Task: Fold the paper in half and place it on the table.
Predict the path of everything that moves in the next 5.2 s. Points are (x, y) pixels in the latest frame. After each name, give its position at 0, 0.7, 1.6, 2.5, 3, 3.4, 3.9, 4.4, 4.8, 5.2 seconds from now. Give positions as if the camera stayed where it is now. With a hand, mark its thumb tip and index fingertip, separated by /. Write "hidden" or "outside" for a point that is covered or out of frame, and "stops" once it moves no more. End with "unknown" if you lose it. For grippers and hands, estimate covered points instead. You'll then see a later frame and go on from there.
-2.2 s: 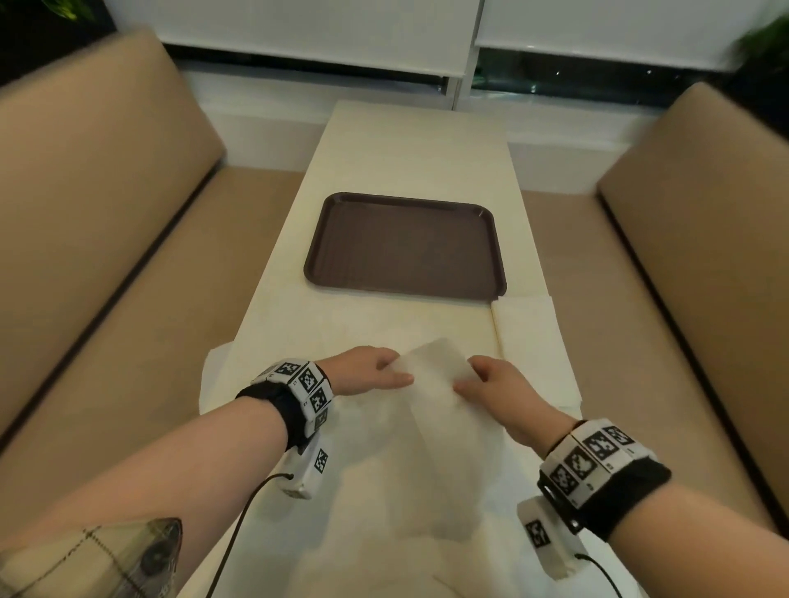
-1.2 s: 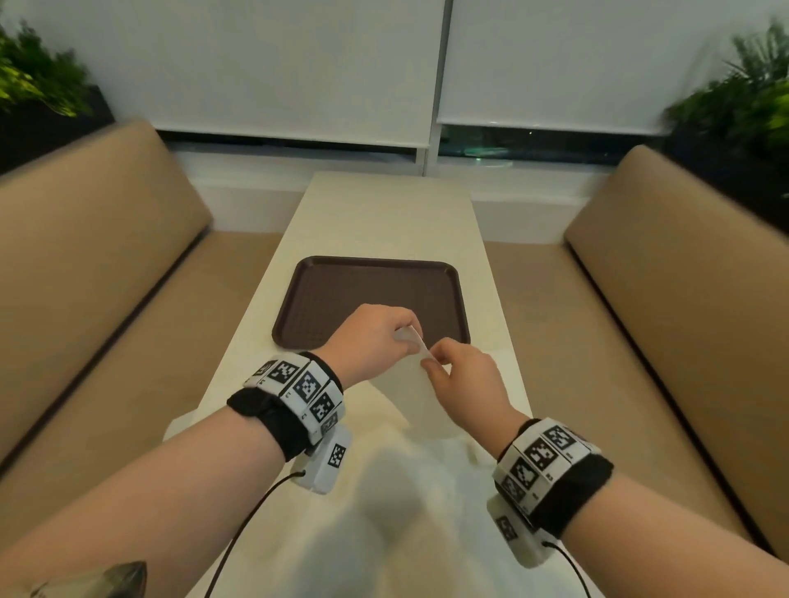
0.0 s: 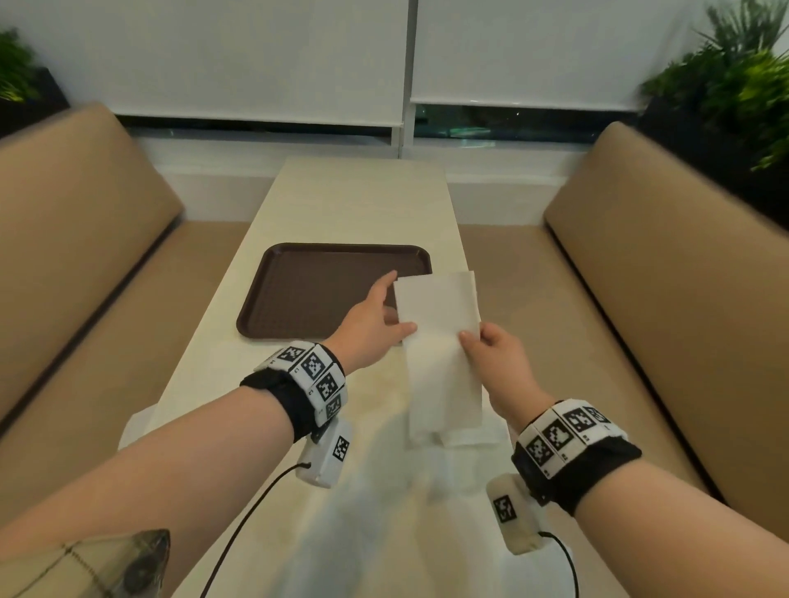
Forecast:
white paper sheet: (440, 351) (469, 380) (464, 386) (446, 405) stops
white paper sheet: hidden hidden hidden hidden hidden (269, 453) (258, 448) (347, 396) (397, 391) (399, 390)
left hand: (415, 322)/(394, 268) (444, 364)/(426, 330) (435, 352)/(418, 352) (298, 382)/(295, 371) (281, 410)/(280, 397) (273, 401)/(273, 389) (260, 404)/(260, 393) (321, 375)/(328, 336) (367, 352)/(387, 287) (388, 333)/(408, 306)
right hand: (462, 333)/(459, 344) (483, 374)/(490, 370) (484, 375)/(491, 372) (360, 494)/(382, 455) (366, 489)/(370, 482) (290, 468)/(326, 435) (313, 442)/(311, 442) (396, 381)/(389, 362) (450, 371)/(446, 343) (396, 344)/(399, 335)

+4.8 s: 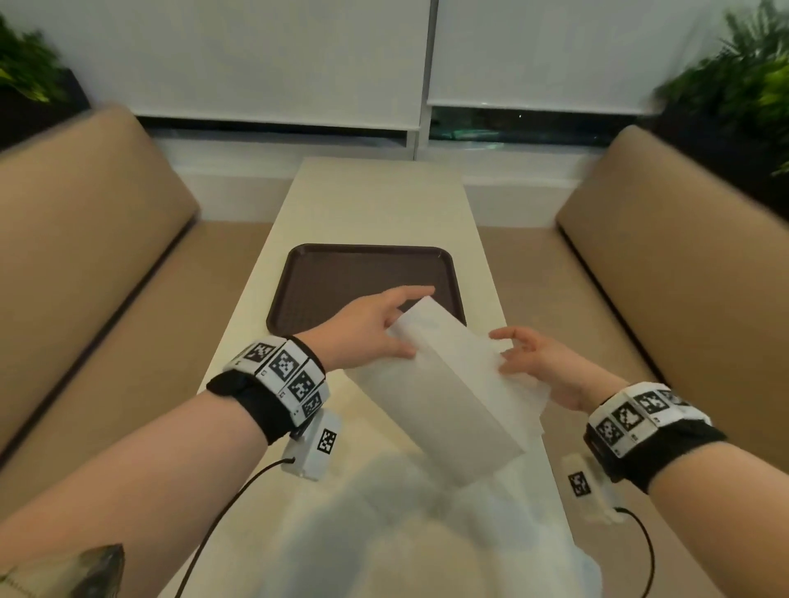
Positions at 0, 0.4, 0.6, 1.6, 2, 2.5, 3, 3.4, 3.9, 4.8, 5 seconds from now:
white paper sheet: (446, 390) (449, 389) (441, 373) (486, 334) (502, 371) (496, 391) stops
left hand: (416, 352)/(435, 288) (436, 332)/(455, 307) (441, 320)/(441, 314) (470, 269)/(471, 232) (478, 362)/(468, 319) (475, 381)/(458, 343) (465, 366)/(441, 359) (472, 368)/(447, 360) (415, 323)/(405, 326) (287, 385)/(284, 380) (273, 388)/(270, 382)
right hand: (493, 370)/(486, 343) (443, 344)/(444, 335) (452, 334)/(450, 339) (504, 326)/(515, 346) (518, 362)/(520, 362) (510, 382)/(519, 372) (520, 370)/(517, 373) (516, 369)/(511, 378) (520, 347)/(532, 335) (366, 435)/(344, 410) (365, 447)/(339, 409)

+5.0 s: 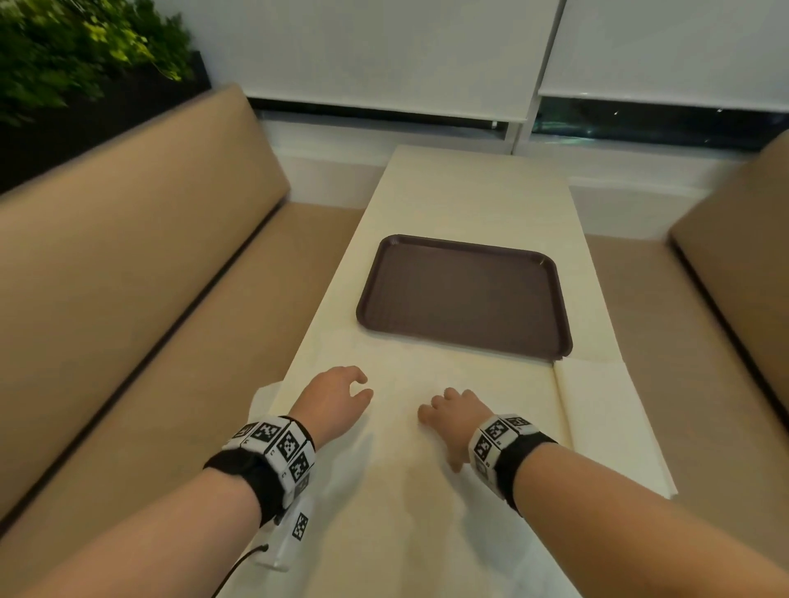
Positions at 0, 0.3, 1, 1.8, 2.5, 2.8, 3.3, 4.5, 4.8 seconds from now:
white paper sheet: (388, 417) (395, 416) (486, 378) (593, 329) (632, 338) (620, 384) (602, 362) (622, 428) (620, 429)
left hand: (368, 385)/(364, 377) (380, 388)/(375, 379) (420, 314)/(447, 357) (517, 310)/(481, 263) (566, 290)/(556, 283) (607, 313)/(581, 309) (597, 288)/(570, 292) (592, 414)/(558, 371) (579, 393)/(537, 382)
right hand: (452, 463)/(426, 416) (451, 440)/(434, 420) (515, 347)/(509, 332) (650, 321)/(666, 292) (672, 313)/(675, 305) (591, 332)/(607, 352) (641, 397)/(622, 362) (633, 421)/(640, 413) (644, 410)/(652, 402)

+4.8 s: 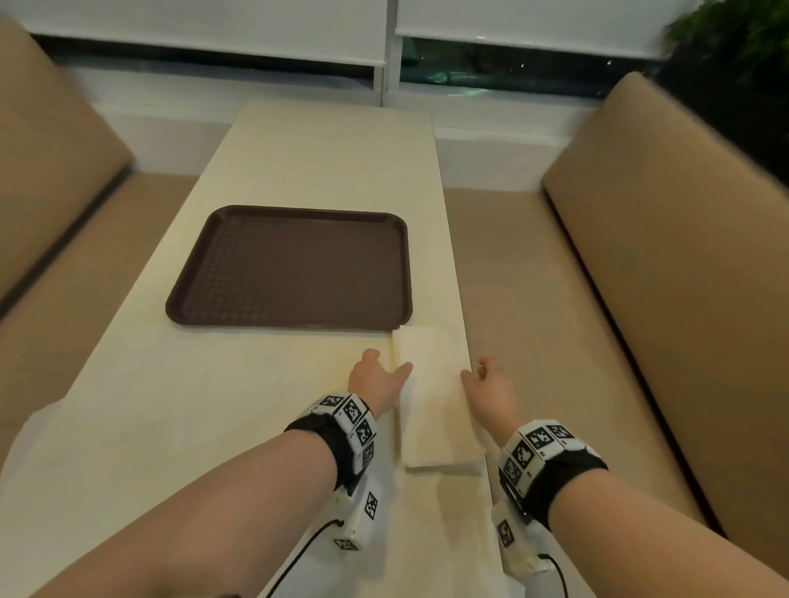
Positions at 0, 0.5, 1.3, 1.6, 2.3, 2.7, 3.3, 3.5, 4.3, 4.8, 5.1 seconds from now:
white paper sheet: (436, 396) (422, 406) outside stops
white paper sheet: hidden hidden hidden (254, 523) (243, 494) (279, 377) (275, 405) (271, 403) (267, 431) (270, 449) (276, 478)
left hand: (408, 363)/(375, 355) (408, 352)/(399, 375) (242, 400)/(233, 390) (175, 409)/(171, 397) (176, 385)/(182, 413) (159, 357)/(235, 372) (216, 397)/(208, 408) (204, 399)/(185, 411) (188, 400)/(189, 399) (246, 402)/(255, 360) (317, 423)/(342, 403)
right hand: (466, 371)/(480, 359) (461, 365)/(465, 371) (314, 499)/(317, 466) (266, 551)/(267, 452) (294, 414)/(307, 429) (349, 340)/(364, 368) (349, 372)/(361, 384) (341, 381)/(345, 397) (334, 417)/(340, 429) (327, 413)/(341, 428) (314, 421)/(316, 427)

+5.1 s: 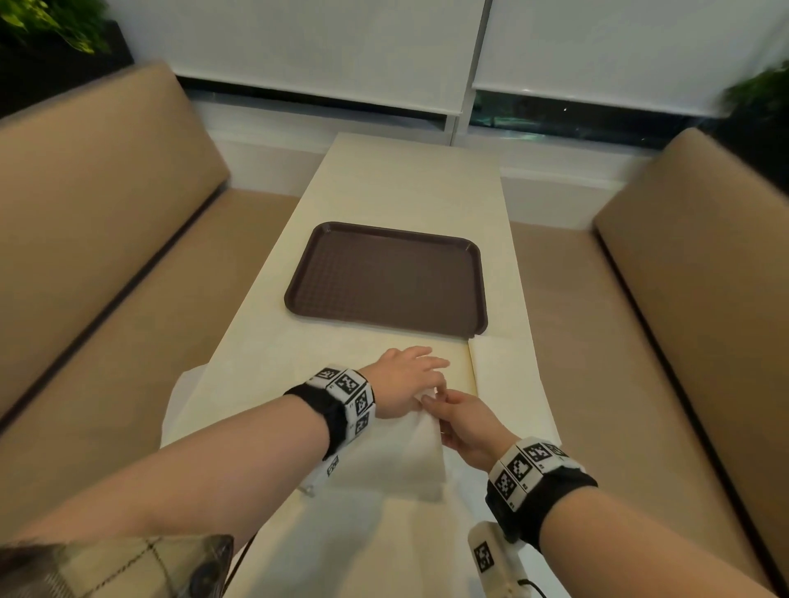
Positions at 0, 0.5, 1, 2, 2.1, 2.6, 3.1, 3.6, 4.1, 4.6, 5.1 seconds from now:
white paper sheet: (388, 441) (390, 433) (394, 431) (468, 321) (470, 320) (473, 320) (452, 341) (459, 336) (448, 327) (447, 343) (536, 345)
left hand: (423, 401)/(442, 388) (397, 381)/(415, 364) (400, 358)/(396, 359) (387, 292)/(393, 298) (377, 282)/(387, 287) (409, 317)/(386, 250) (393, 294)/(400, 273) (405, 281)/(408, 283) (445, 302)/(435, 299) (440, 283)/(438, 288) (502, 318)/(479, 271)
right hand: (420, 399)/(420, 405) (430, 396)/(441, 409) (440, 394)/(450, 402) (535, 258)/(537, 269) (535, 269)/(536, 280) (541, 290)/(555, 274) (527, 321)/(531, 301) (544, 316)/(543, 306) (451, 312)/(450, 321) (519, 371)/(512, 345) (547, 342)/(539, 343)

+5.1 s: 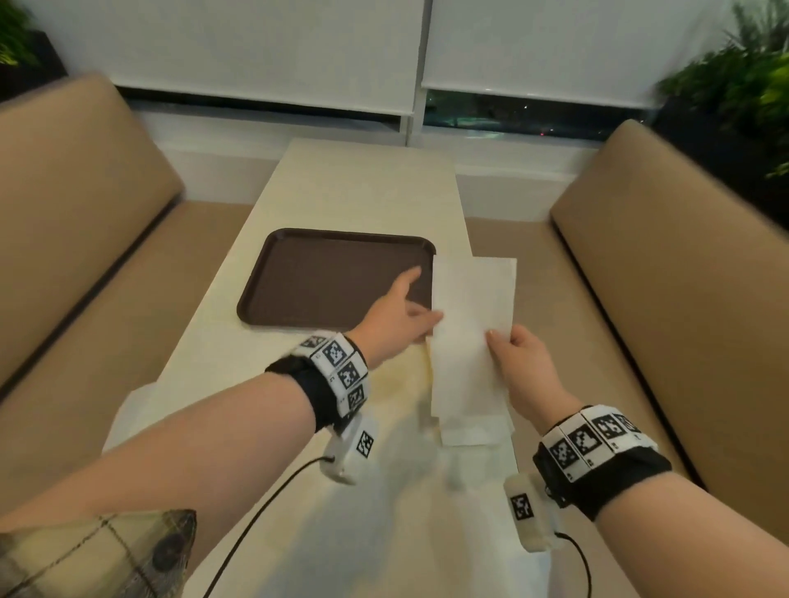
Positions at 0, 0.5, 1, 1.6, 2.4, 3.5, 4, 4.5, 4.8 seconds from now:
white paper sheet: (472, 335) (472, 376) (472, 379) (458, 388) stops
white paper sheet: hidden hidden hidden hidden (326, 480) (340, 444) (394, 375) (423, 340) (416, 317)
left hand: (442, 312)/(419, 268) (448, 369)/(431, 340) (448, 359)/(422, 353) (428, 329)/(412, 333) (267, 404)/(260, 397) (320, 372)/(308, 340) (380, 357)/(356, 315) (358, 336)/(327, 290) (357, 307)/(328, 254)
right hand: (489, 332)/(482, 334) (485, 377)/(491, 369) (485, 377)/(496, 370) (503, 352)/(510, 346) (355, 468)/(363, 433) (375, 375)/(377, 390) (423, 337)/(418, 348) (481, 323)/(467, 322) (476, 316)/(482, 299)

